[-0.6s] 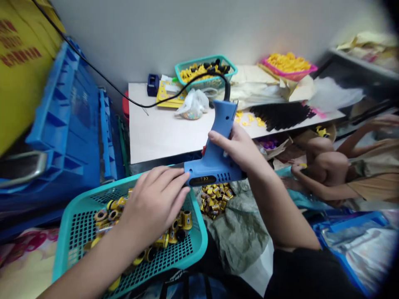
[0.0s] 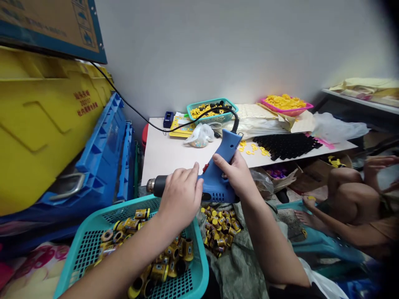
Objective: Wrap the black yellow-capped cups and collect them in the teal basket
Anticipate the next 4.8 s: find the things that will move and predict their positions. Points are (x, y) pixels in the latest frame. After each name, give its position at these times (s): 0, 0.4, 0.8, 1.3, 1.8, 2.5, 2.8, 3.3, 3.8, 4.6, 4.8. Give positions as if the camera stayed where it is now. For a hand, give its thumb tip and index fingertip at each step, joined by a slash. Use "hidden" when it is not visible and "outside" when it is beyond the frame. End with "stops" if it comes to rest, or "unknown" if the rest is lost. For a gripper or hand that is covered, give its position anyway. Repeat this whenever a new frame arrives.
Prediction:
blue heat gun: (209, 183) (202, 179) (182, 163) stops
teal plastic basket: (134, 253) (134, 253) (146, 244) (148, 253) (167, 248) (166, 259) (166, 259) (166, 259) (166, 259) (166, 259) (172, 257)
pile of wrapped yellow-capped cups: (150, 253) (150, 253) (150, 253) (129, 250) (159, 246) (158, 261) (161, 261) (162, 262) (166, 268) (166, 261) (166, 261)
left hand: (201, 179)/(201, 165) (199, 178)/(199, 162) (79, 260)/(84, 242) (92, 270)/(98, 258) (115, 246)/(116, 237) (139, 279)/(143, 283) (138, 275)/(143, 276) (138, 271)/(141, 276) (183, 231)/(189, 218) (127, 245)/(134, 234) outside/(141, 276)
right hand: (214, 154)/(219, 151) (201, 156)/(210, 150) (180, 141)/(183, 146) (190, 199)/(196, 193) (217, 225)/(209, 225) (181, 266)/(182, 255) (173, 283)/(176, 264) (183, 261)/(183, 243) (180, 271)/(188, 256) (199, 250)/(201, 243) (212, 242)/(229, 221)

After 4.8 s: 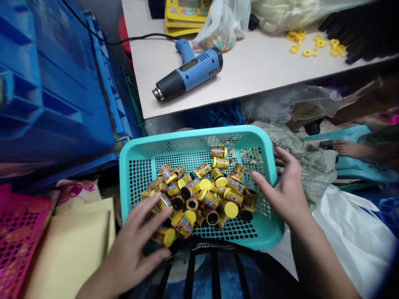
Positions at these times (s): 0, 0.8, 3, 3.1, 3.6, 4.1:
teal plastic basket: (199, 189) (232, 175) (321, 165) (329, 158) (369, 143) outside
pile of wrapped yellow-capped cups: (198, 198) (231, 179) (286, 158) (271, 158) (251, 156) (251, 156)
grey-green woven sack: (305, 162) hidden (251, 174) (251, 176) (254, 174) (288, 164)
left hand: (163, 236)/(169, 208) (171, 184)/(165, 160) (210, 129)/(219, 134) (213, 128)/(224, 137) (201, 145)/(201, 147) (206, 142)/(206, 146)
right hand: (253, 174)/(276, 151) (297, 187)/(270, 179) (360, 164)/(381, 132) (349, 155)/(382, 122) outside outside

